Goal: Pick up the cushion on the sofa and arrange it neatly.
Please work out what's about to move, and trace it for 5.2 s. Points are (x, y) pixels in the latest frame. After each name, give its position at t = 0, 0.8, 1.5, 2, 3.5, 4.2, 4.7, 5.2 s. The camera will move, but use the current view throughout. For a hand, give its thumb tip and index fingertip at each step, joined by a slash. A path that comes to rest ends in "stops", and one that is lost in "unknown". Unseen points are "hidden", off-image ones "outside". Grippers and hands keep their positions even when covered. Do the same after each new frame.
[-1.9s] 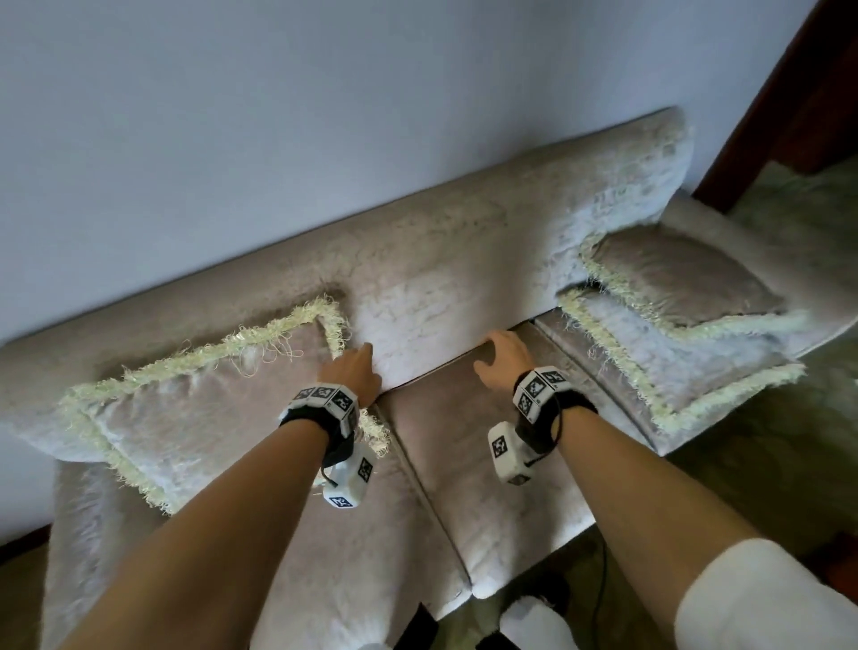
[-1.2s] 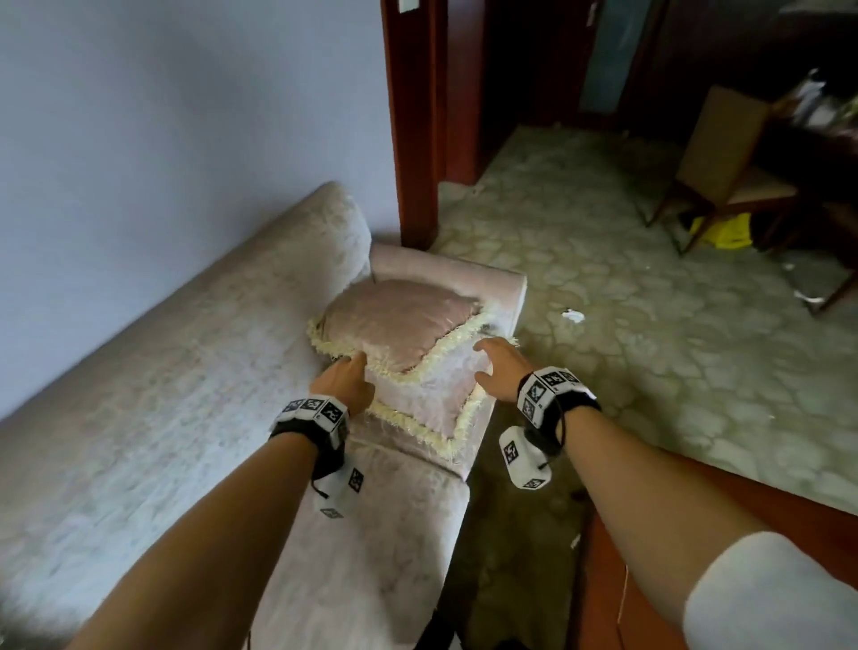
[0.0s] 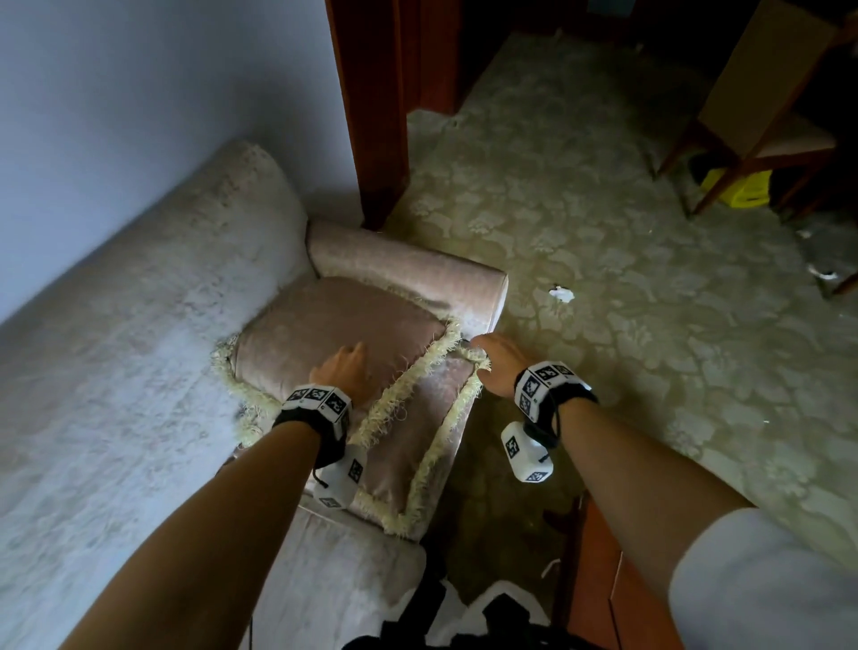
pinkish-brown fringed cushion: (338, 342) (338, 342) (343, 346) (340, 340) (364, 353) (218, 471) (125, 649) (77, 649)
left hand: (377, 375)/(364, 356) (364, 377)/(339, 360) (399, 426)/(362, 383) (338, 386)/(345, 379) (342, 349)/(294, 339) (151, 511)/(142, 538) outside outside
right hand: (481, 371)/(471, 344) (423, 342)/(402, 315) (418, 403)/(384, 363) (403, 380)/(376, 340) (384, 290)/(362, 272) (226, 376)/(193, 367) (35, 613)/outside outside

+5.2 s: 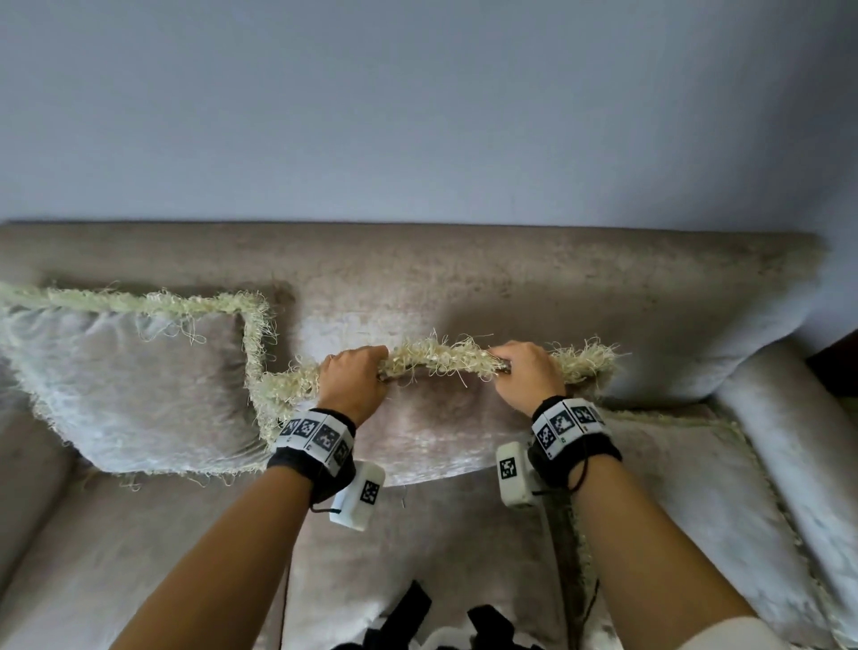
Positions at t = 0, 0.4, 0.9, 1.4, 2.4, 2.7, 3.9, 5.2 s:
pinkish-brown fringed cushion: (436, 409) (430, 407) (424, 397) (418, 374) stops
left hand: (392, 373)/(384, 378) (383, 355)/(385, 355) (375, 338)/(378, 324) (388, 368)/(399, 330) (354, 355)/(333, 333) (418, 411)/(419, 379) (400, 440)/(393, 423) (733, 559)/(702, 530)
right hand: (497, 373)/(484, 355) (490, 369)/(470, 347) (467, 345)/(463, 327) (457, 356)/(465, 327) (493, 354)/(512, 337) (418, 421)/(413, 387) (539, 427)/(543, 410) outside

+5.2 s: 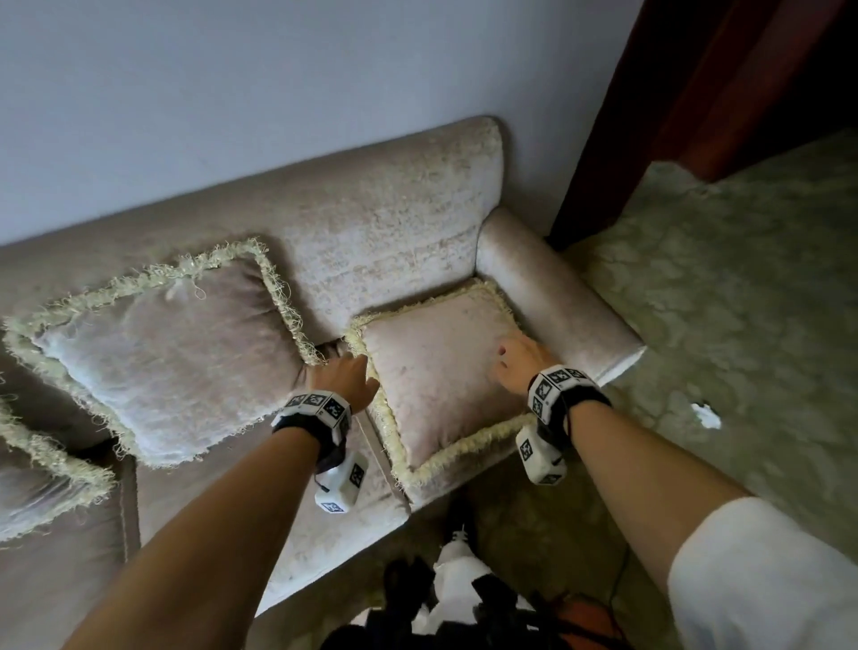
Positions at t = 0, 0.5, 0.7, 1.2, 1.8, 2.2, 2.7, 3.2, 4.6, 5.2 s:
pale pink fringed cushion: (445, 373) (445, 373) (445, 373) (445, 373) (454, 364) (451, 361) (462, 340) (449, 356) (413, 246) (409, 238)
left hand: (372, 374)/(362, 365) (402, 387)/(392, 376) (409, 381)/(397, 372) (448, 395)/(426, 365) (464, 453)/(454, 404) (435, 419)/(447, 388) (426, 313)/(428, 311) (419, 329)/(406, 315) (360, 217)/(363, 224) (355, 212)/(356, 215)
right hand: (498, 356)/(501, 355) (511, 373)/(513, 367) (505, 362)/(503, 347) (506, 383)/(492, 351) (483, 442)/(464, 397) (482, 402)/(461, 382) (486, 293)/(472, 291) (455, 315)/(455, 297) (455, 185)/(449, 181) (445, 180)/(439, 186)

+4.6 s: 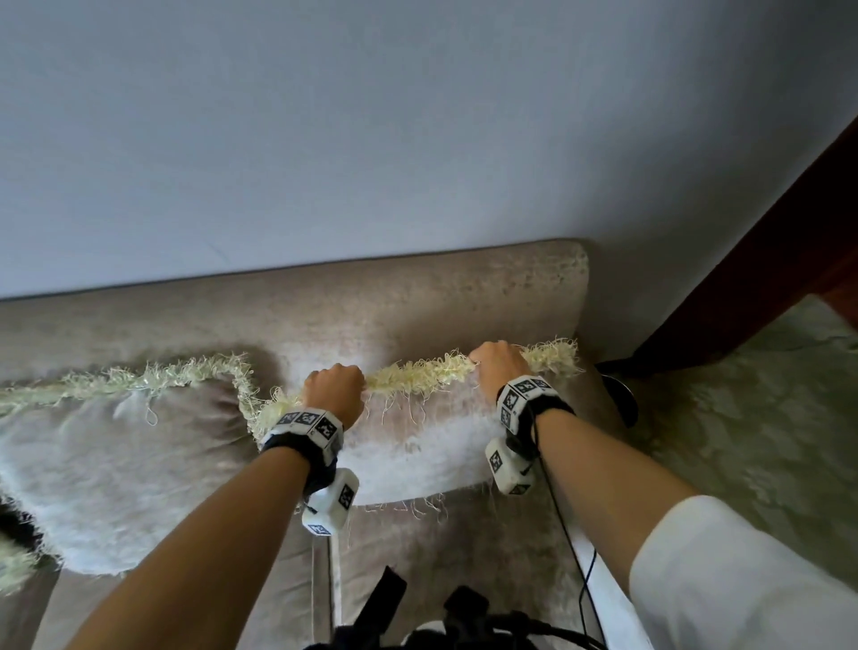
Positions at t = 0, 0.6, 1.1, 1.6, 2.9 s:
pale pink fringed cushion: (418, 429) (421, 405) (423, 399) (428, 398) (422, 393)
left hand: (350, 390)/(353, 397) (351, 372)/(353, 374) (368, 387)/(367, 377) (402, 423)/(405, 372) (401, 430)/(397, 395)
right hand: (495, 369)/(483, 372) (487, 346)/(479, 347) (479, 368)/(465, 347) (483, 383)/(483, 349) (463, 399)/(466, 373)

